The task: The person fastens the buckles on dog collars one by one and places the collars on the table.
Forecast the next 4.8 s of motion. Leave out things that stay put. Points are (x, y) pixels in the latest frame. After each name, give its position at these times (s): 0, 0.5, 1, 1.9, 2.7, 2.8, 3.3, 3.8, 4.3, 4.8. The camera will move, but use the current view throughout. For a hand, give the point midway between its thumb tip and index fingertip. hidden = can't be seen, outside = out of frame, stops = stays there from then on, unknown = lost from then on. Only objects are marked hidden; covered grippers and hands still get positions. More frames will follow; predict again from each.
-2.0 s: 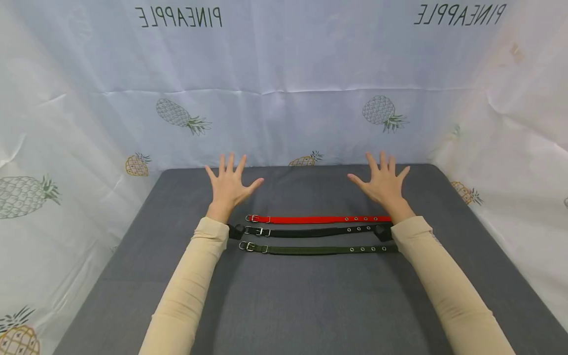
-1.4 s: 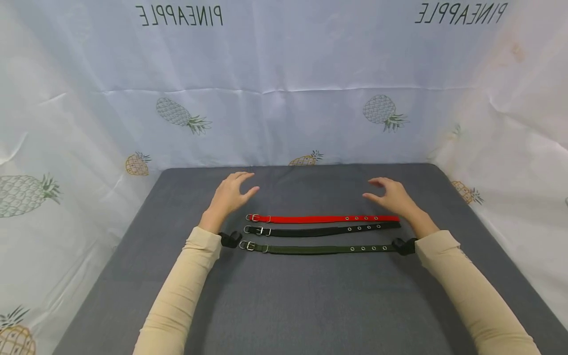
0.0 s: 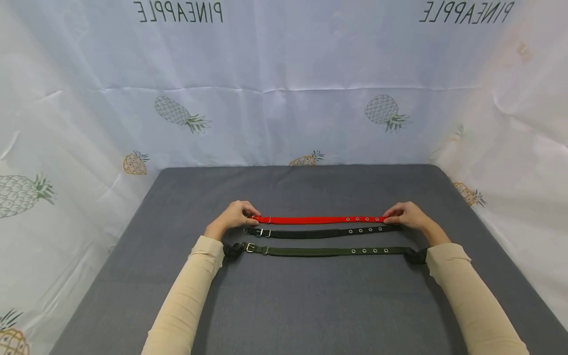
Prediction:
red dog collar: (320, 221) (316, 212) (310, 207) (310, 204) (306, 217) (306, 219) (310, 226) (319, 233) (314, 217) (314, 216)
left hand: (258, 222) (250, 214) (239, 207) (245, 198) (266, 194) (270, 193) (289, 196) (301, 203) (303, 210) (307, 211)
right hand: (387, 221) (383, 214) (377, 205) (372, 193) (344, 192) (339, 193) (324, 198) (321, 203) (316, 208) (316, 210)

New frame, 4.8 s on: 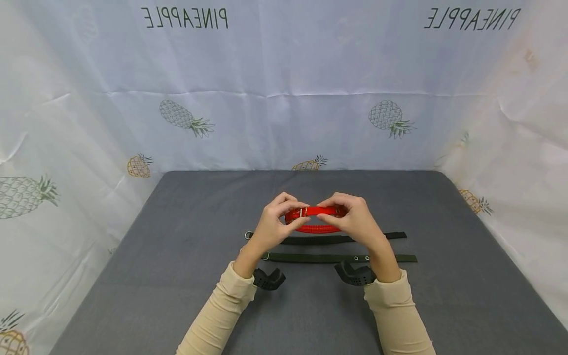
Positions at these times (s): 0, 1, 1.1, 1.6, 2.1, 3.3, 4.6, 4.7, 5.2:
left hand: (309, 216) (309, 215) (307, 213) (303, 212) (304, 208) (302, 207) (284, 192) (284, 192) (300, 204)
right hand: (318, 215) (311, 212) (311, 211) (309, 212) (310, 208) (304, 209) (311, 206) stops

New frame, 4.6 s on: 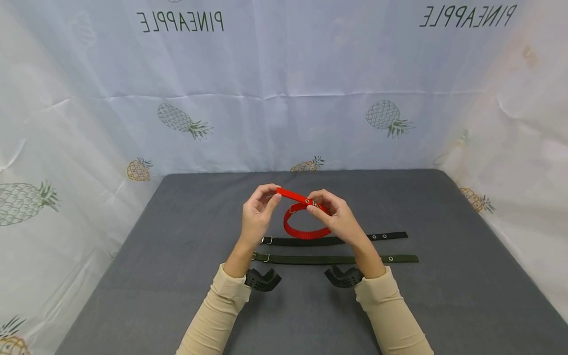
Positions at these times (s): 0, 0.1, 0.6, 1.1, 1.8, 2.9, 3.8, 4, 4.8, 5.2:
left hand: (280, 193) (281, 193) (297, 204) (302, 210) (300, 212) (308, 218) (304, 211) stops

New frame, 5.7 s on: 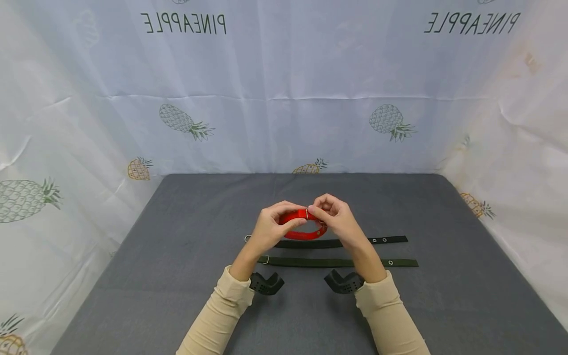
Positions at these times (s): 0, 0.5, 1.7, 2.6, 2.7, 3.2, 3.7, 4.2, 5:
red dog collar: (303, 223) (306, 225) (302, 215) (297, 202) (296, 202) (284, 198) (284, 198) (284, 203) (284, 206)
left hand: (305, 219) (304, 216) (290, 207) (261, 192) stops
right hand: (311, 211) (314, 215) (320, 210) (305, 203) (304, 203) (295, 205) (288, 209) (286, 214) (283, 219)

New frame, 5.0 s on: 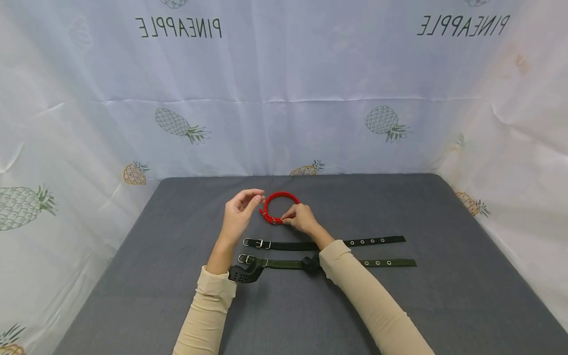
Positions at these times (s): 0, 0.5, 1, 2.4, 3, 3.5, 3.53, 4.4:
black dog collar: (316, 247) (316, 247) (316, 247) (321, 245) (316, 237) (313, 224) (313, 223) (315, 203)
left hand: (261, 196) (257, 194) (253, 197) (260, 247) (254, 239) (247, 226) (247, 225) (245, 205)
right hand: (281, 221) (286, 215) (317, 213) (380, 245) (380, 236) (381, 223) (381, 222) (384, 209)

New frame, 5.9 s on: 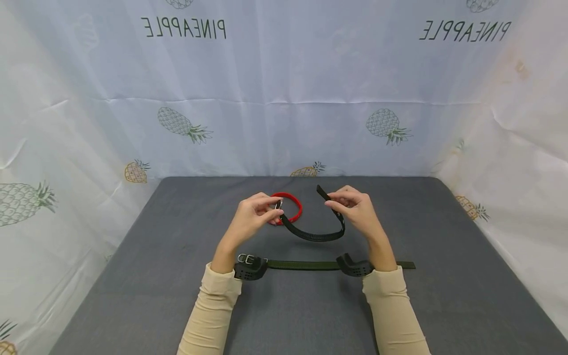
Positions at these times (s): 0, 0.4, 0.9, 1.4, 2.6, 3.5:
black dog collar: (312, 234) (309, 239) (310, 232) (309, 228) (307, 231) (302, 226)
left hand: (282, 210) (287, 208) (293, 210) (294, 212) (301, 222) (294, 208)
right hand: (328, 203) (315, 208) (309, 212) (306, 214) (297, 215) (303, 208)

